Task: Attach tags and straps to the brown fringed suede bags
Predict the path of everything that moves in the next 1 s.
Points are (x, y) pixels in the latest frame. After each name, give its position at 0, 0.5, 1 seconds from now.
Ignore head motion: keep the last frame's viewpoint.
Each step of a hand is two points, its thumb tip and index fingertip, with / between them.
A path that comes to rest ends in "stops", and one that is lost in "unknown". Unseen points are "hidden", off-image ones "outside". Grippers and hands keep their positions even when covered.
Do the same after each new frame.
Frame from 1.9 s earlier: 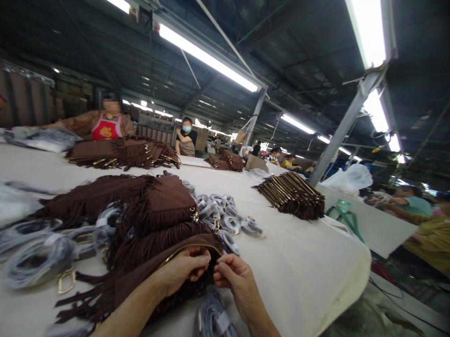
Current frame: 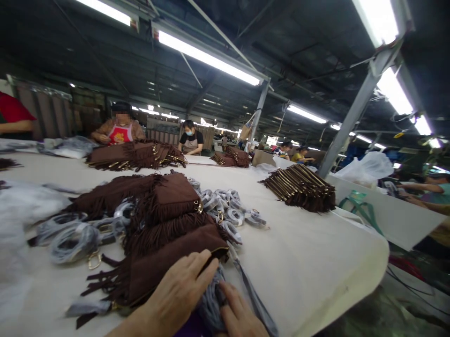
brown fringed suede bag: (172, 259) (176, 251) (171, 263)
left hand: (193, 287)/(217, 266) (159, 259)/(165, 265) (123, 282)/(133, 289)

